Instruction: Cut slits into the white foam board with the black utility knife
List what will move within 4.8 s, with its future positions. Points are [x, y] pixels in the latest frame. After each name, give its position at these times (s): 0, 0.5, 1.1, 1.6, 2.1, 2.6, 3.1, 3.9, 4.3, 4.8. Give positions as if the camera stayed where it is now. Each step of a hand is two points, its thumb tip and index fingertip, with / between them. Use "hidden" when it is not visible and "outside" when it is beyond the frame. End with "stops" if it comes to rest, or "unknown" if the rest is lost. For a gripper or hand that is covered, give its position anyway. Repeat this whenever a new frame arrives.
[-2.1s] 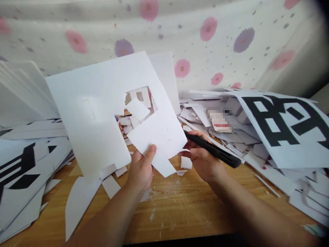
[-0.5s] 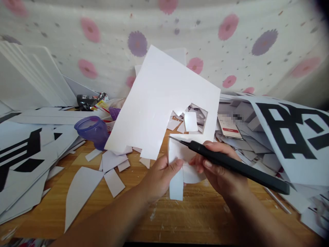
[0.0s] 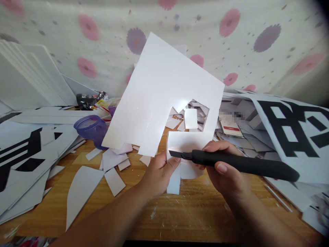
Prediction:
white foam board with cutouts: [166, 102] [168, 96] [168, 96] [167, 94] [165, 93] [162, 92] [159, 92] [154, 91] stops
black utility knife: [234, 163] [233, 161] [233, 159] [237, 161] [240, 160] [248, 158] [256, 155] [267, 148] [267, 146] [267, 144]
left hand: [182, 155]/[185, 158] [184, 156]/[188, 153] [183, 158]/[188, 154] [183, 158]/[188, 156] [181, 160]/[187, 158] [179, 159]/[184, 158] [178, 158]/[181, 163] [177, 157]/[180, 154] [176, 158]/[178, 159] [175, 158]/[178, 156]
right hand: [216, 163]/[209, 151] [214, 162]/[208, 150] [216, 160]/[209, 149] [221, 162]/[213, 150] [223, 161]/[216, 151] [229, 158]/[222, 149] [236, 156]/[231, 146] [246, 147]/[239, 141] [246, 144]/[242, 141] [247, 142]/[243, 141]

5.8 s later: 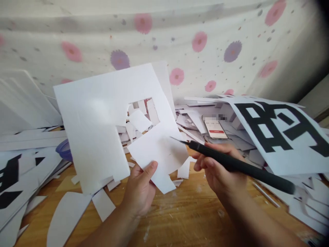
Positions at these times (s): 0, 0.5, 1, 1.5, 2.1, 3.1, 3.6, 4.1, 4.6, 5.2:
white foam board with cutouts: [119, 122] [120, 127] [119, 127] [117, 126] [111, 126] [90, 122] [142, 118] [211, 70] [133, 121] [160, 123]
black utility knife: [231, 163] [230, 184] [212, 189] [203, 195] [199, 202] [200, 198] [209, 163] [237, 173] [232, 170] [225, 166]
left hand: [156, 160]/[154, 155] [159, 163]/[157, 153] [157, 162]/[155, 151] [154, 161]/[149, 149] [151, 160]/[148, 149] [143, 153]/[139, 144] [159, 159]/[157, 149] [162, 163]/[160, 153] [152, 158]/[149, 148] [151, 158]/[153, 159]
right hand: [204, 159]/[209, 148] [192, 171]/[202, 155] [185, 172]/[190, 160] [179, 173]/[182, 166] [177, 177]/[181, 171] [187, 192]/[191, 175] [182, 156]/[185, 141] [205, 145]/[214, 139] unknown

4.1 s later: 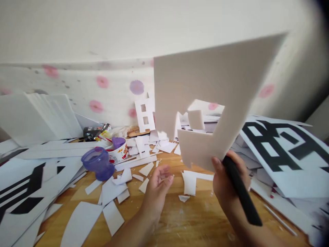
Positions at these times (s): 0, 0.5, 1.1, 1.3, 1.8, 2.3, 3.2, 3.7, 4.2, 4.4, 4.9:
white foam board with cutouts: [211, 99] [149, 136] [169, 138] [171, 134] [168, 130] [166, 129] [161, 128] [163, 131] [164, 135] [165, 136] [162, 138]
black utility knife: [240, 187] [234, 182] [226, 177] [225, 180] [225, 183] [228, 183] [229, 179] [234, 174] [235, 169] [234, 169] [221, 179]
left hand: [171, 174]/[169, 166] [164, 169]/[160, 160] [161, 169]/[163, 171] [161, 172]/[163, 173] [163, 174]/[165, 179] [164, 174]/[162, 186] [164, 174]/[162, 188] unknown

